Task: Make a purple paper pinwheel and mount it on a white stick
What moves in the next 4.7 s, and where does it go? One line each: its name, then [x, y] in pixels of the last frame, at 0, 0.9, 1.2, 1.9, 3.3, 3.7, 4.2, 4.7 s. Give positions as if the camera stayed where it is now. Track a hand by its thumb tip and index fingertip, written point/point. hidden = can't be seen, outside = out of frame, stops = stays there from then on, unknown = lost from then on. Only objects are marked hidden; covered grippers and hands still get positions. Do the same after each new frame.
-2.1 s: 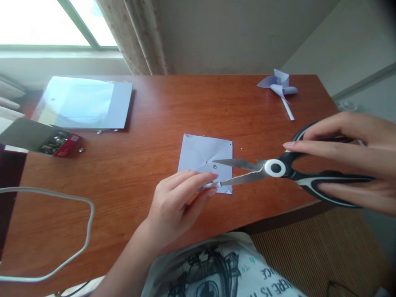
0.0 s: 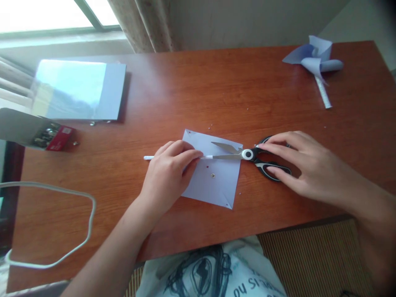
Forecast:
right hand: [269, 164]/[258, 150] [215, 179]/[209, 179] [216, 178]/[212, 180] [219, 178]/[216, 177] [220, 173]/[212, 171] [220, 175]/[212, 172] [220, 178]/[213, 176] [217, 174]/[216, 176]

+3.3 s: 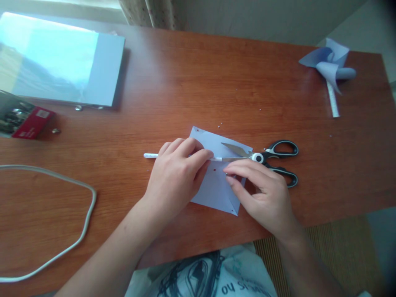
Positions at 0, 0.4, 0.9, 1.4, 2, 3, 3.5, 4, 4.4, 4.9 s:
metal thumbtack: [226, 174] [225, 176] [224, 179] [225, 177] [223, 163] [223, 166] [223, 166] [224, 164] stops
left hand: [209, 159]/[210, 160] [209, 159]/[210, 160] [209, 159]/[211, 160] [209, 159]/[211, 160] [213, 161]/[214, 158] [217, 164]/[217, 164] [218, 166]/[219, 166] stops
right hand: [229, 177]/[223, 175] [230, 179]/[222, 176] [228, 182]/[222, 180] [226, 178]/[226, 180] [227, 165]/[224, 165] [224, 168]/[221, 170] [225, 167]/[221, 171] [226, 166]/[222, 172] stops

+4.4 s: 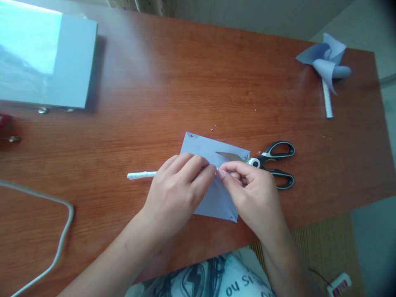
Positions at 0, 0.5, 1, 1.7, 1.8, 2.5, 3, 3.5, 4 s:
black and white scissors: [255, 163] [255, 163] [255, 163] [255, 163] [255, 163] [255, 163] [255, 163] [258, 165] [278, 145]
white rolled paper stick: [173, 173] [173, 173] [173, 173] [175, 170] [175, 171] [174, 171] [175, 173] [171, 170] [179, 184]
left hand: [213, 175]/[213, 174] [214, 174]/[212, 174] [211, 174]/[211, 172] [213, 169]/[213, 169] [213, 168]/[213, 170] [211, 167]/[213, 170] [208, 169]/[214, 168] [205, 168]/[211, 165] [201, 179]/[215, 172]
right hand: [220, 172]/[216, 179] [221, 171]/[218, 179] [220, 169]/[218, 177] [221, 167]/[215, 166] [221, 167]/[215, 167] [224, 172]/[212, 171] [230, 170]/[222, 166] [250, 166]/[245, 157] [267, 145]/[267, 135]

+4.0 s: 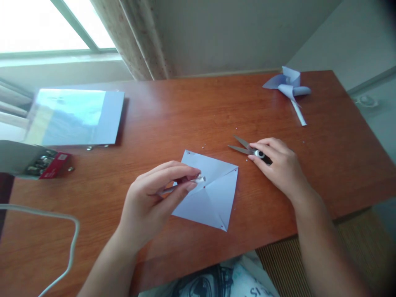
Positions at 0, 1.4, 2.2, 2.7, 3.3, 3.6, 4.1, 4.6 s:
white rolled paper stick: [176, 187] [196, 219] [193, 217] [195, 217] [195, 218] [194, 218] [188, 205] [188, 200]
metal thumbtack: [202, 177] [199, 209] [195, 207] [199, 204] [198, 206] [196, 209] [203, 196] [211, 176]
left hand: [192, 184]/[199, 177] [205, 233]/[198, 221] [196, 231]/[193, 217] [199, 232]/[196, 218] [202, 234]/[198, 219] [200, 234]/[195, 220] [199, 206]/[201, 202] [202, 196]/[205, 187]
right hand: [252, 155]/[250, 147] [210, 212]/[200, 214] [206, 219]/[196, 215] [211, 210]/[200, 213] [211, 206]/[199, 210] [210, 211]/[198, 214] [214, 201]/[198, 193] [209, 186]/[204, 182]

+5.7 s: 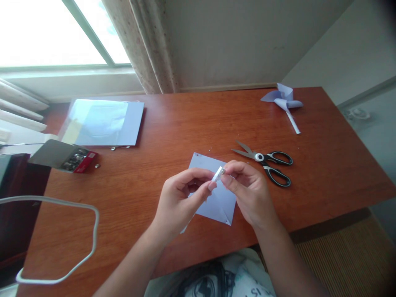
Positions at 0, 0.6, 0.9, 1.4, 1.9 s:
white rolled paper stick: [204, 196] [204, 190] [191, 184] [172, 175] [165, 177]
metal thumbtack: [223, 172] [235, 171] [230, 173] [231, 185] [224, 193]
left hand: [219, 185]/[217, 181] [215, 179]/[216, 178] [203, 170]/[200, 165] [176, 171]/[179, 168] [170, 173]/[174, 167]
right hand: [221, 177]/[224, 177] [234, 172]/[234, 176] [230, 175]/[230, 178] [232, 188]/[233, 190] [225, 195]/[227, 200]

